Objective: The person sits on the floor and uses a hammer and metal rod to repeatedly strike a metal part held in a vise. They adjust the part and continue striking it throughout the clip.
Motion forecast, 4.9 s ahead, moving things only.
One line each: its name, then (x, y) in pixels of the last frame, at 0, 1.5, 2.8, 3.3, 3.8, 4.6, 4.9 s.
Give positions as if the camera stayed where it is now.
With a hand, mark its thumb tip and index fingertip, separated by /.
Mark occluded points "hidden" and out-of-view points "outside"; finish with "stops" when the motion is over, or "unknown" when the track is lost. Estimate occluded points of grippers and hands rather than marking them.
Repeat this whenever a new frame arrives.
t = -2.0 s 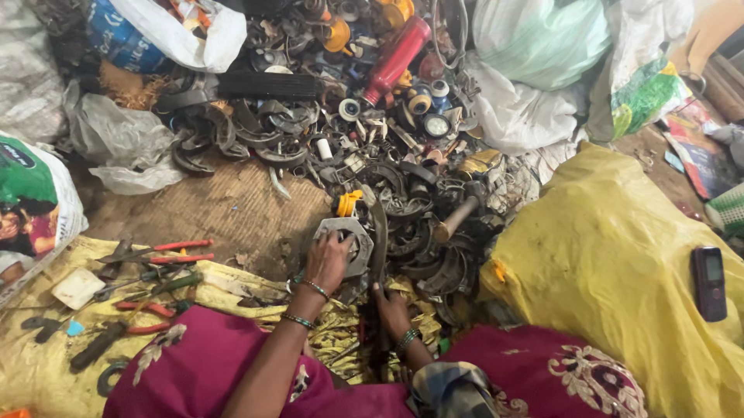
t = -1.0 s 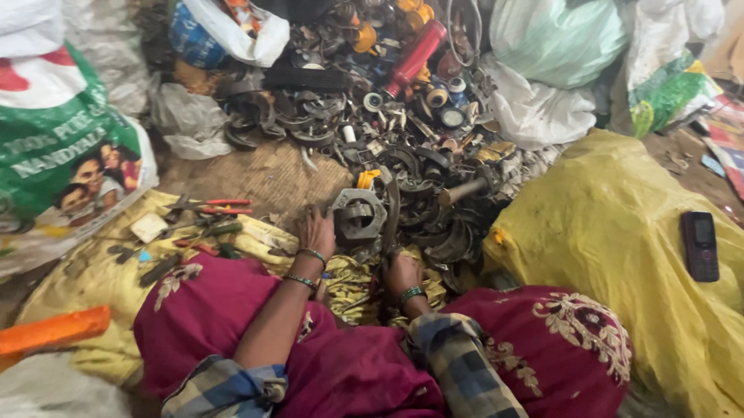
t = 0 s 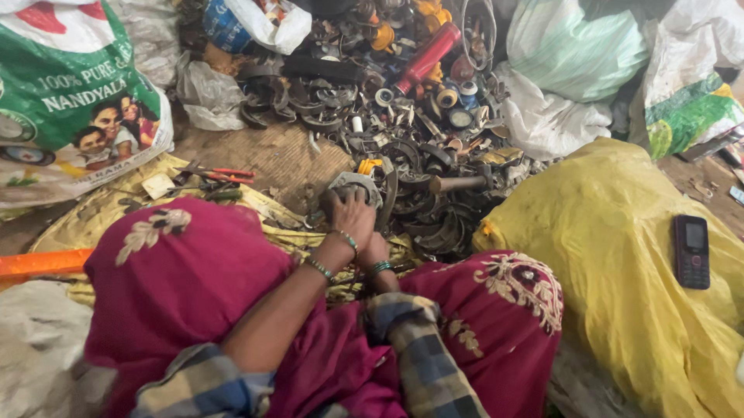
long flat metal bar: (388, 202) (390, 203) (390, 203) (394, 232) (395, 231) (396, 217) (374, 222)
curved metal brake shoe: hidden hidden (340, 220) (318, 185) (326, 188) (336, 186) (338, 187)
left hand: (369, 213)/(366, 211) (330, 222)/(336, 209) (343, 211)/(330, 218) (309, 177)/(310, 198) (322, 180)/(321, 196) (333, 183)/(329, 184) (337, 185)/(333, 186)
right hand: (344, 243)/(351, 240) (353, 234)/(359, 251) (363, 241)/(370, 227) (383, 280)/(395, 285) (375, 282)/(392, 280) (383, 260)/(382, 261) (367, 256)/(368, 251)

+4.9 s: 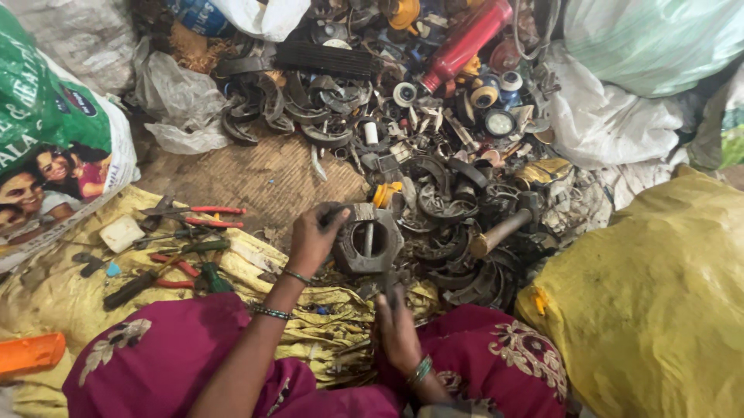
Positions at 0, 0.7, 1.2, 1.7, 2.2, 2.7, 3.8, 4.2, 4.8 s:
long flat metal bar: (389, 250) (398, 245) (433, 228) (611, 330) (614, 270) (543, 226) (466, 211) (393, 234) (401, 247)
left hand: (347, 213)/(341, 210) (350, 209)/(343, 207) (356, 211)/(345, 208) (365, 214)/(349, 211) (361, 212)/(345, 211) (359, 211)/(343, 209) (359, 212)/(345, 211) (365, 211)/(349, 207) (352, 205)/(339, 207)
right hand: (382, 295)/(383, 285) (402, 297)/(407, 281) (406, 276)/(399, 277) (482, 304)/(471, 290) (509, 298)/(475, 289) (478, 285)/(455, 277) (450, 279)/(438, 286) (414, 292)/(413, 271) (403, 297)/(404, 295)

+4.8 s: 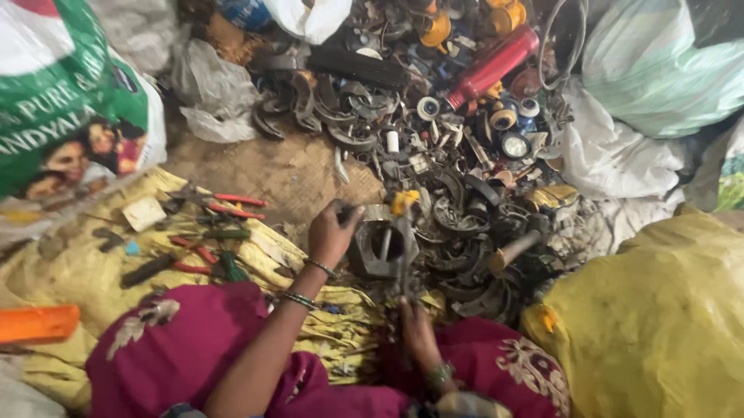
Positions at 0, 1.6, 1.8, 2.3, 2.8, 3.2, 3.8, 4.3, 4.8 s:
long flat metal bar: (406, 255) (635, 323) (396, 235) (598, 352) (644, 343) (436, 215) (424, 221) (415, 254) (460, 255)
left hand: (368, 209)/(354, 210) (372, 215)/(355, 216) (374, 217)/(353, 213) (376, 217)/(354, 213) (376, 217)/(357, 217) (375, 217)/(354, 216) (375, 216)/(354, 215) (370, 211)/(353, 213) (380, 217)/(360, 218)
right hand: (404, 305)/(405, 303) (538, 314)/(511, 298) (408, 284)/(405, 280) (474, 303)/(457, 294) (531, 312)/(501, 296) (426, 286)/(412, 293) (416, 294)/(407, 293) (413, 291)/(407, 289) (442, 282)/(427, 286)

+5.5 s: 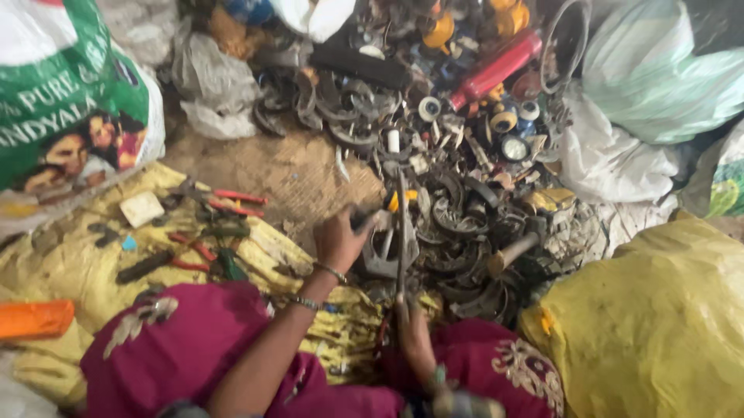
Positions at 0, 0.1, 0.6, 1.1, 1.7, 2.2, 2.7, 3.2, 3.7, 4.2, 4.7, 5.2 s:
long flat metal bar: (403, 244) (422, 230) (403, 242) (545, 297) (463, 242) (642, 323) (578, 243) (454, 219) (421, 256) (395, 233) (526, 263) (428, 261)
curved metal brake shoe: (369, 219) (370, 220) (368, 219) (364, 216) (364, 215) (366, 218) (364, 219) (364, 218) (350, 210) (357, 212) (356, 213) (343, 213)
left hand: (380, 217)/(361, 212) (379, 217)/(358, 207) (374, 216)/(355, 216) (368, 213)/(349, 214) (367, 210)/(350, 212) (370, 214)/(351, 213) (372, 215)/(353, 216) (369, 211)/(350, 212) (357, 205)/(343, 211) (356, 205)/(342, 212) (355, 207)/(340, 211) (343, 212)/(332, 215)
right hand: (404, 285)/(396, 294) (418, 289)/(407, 299) (409, 285)/(396, 297) (458, 284)/(438, 286) (430, 272)/(421, 275) (532, 299)/(505, 281) (501, 305)/(493, 283) (440, 294)/(426, 297) (414, 288)/(401, 308) (417, 295)/(405, 303) (460, 295)/(439, 295) (412, 316)/(406, 321)

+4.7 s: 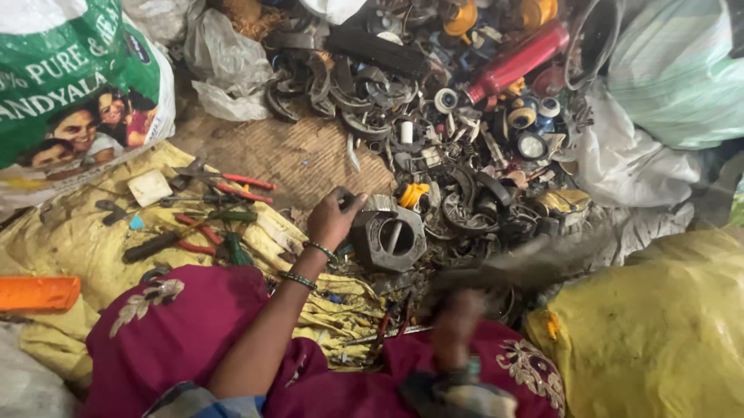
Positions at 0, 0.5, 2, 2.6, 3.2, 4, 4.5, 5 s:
long flat metal bar: (535, 265) (434, 255) (462, 220) (443, 214) (456, 237) (623, 252) (447, 225) (416, 232)
curved metal brake shoe: (364, 203) (350, 203) (375, 209) stops
left hand: (364, 197)/(348, 200) (351, 201)/(339, 203) (368, 226)/(366, 209) (371, 227)/(373, 210) (364, 225)/(365, 205) (375, 228)/(376, 212) (366, 225)/(373, 208) (367, 223)/(373, 203)
right hand: (464, 293)/(443, 291) (415, 310)/(408, 314) (439, 281)/(432, 276) (431, 278)/(429, 275) (441, 287)/(439, 284) (528, 283)/(517, 266) (438, 289)/(440, 284) (426, 289)/(430, 274)

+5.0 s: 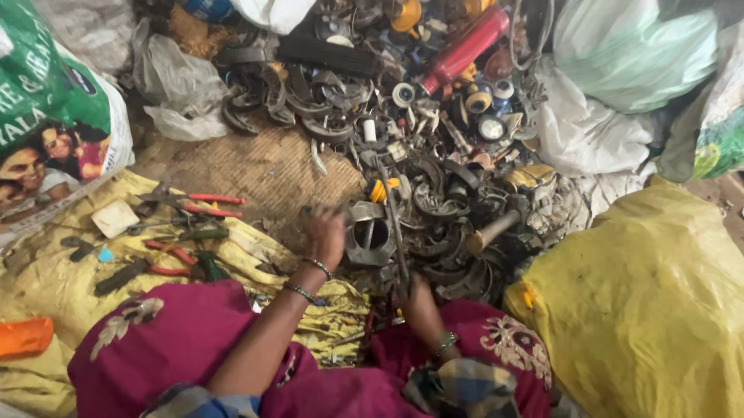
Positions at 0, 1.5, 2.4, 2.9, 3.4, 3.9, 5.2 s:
long flat metal bar: (394, 226) (441, 204) (640, 308) (556, 221) (429, 221) (411, 235) (399, 239)
curved metal brake shoe: (351, 212) (353, 214) (363, 225) (364, 226) (362, 224) (365, 232) (357, 229)
left hand: (345, 224)/(348, 204) (339, 224)/(349, 210) (350, 228)/(361, 217) (355, 236)/(361, 219) (355, 235)/(361, 221) (353, 232)/(365, 221) (349, 234)/(355, 226)
right hand: (412, 281)/(413, 266) (431, 277)/(427, 279) (534, 301)/(522, 283) (493, 268)/(491, 259) (427, 282)/(421, 287) (407, 289)/(407, 287) (398, 284)/(399, 286)

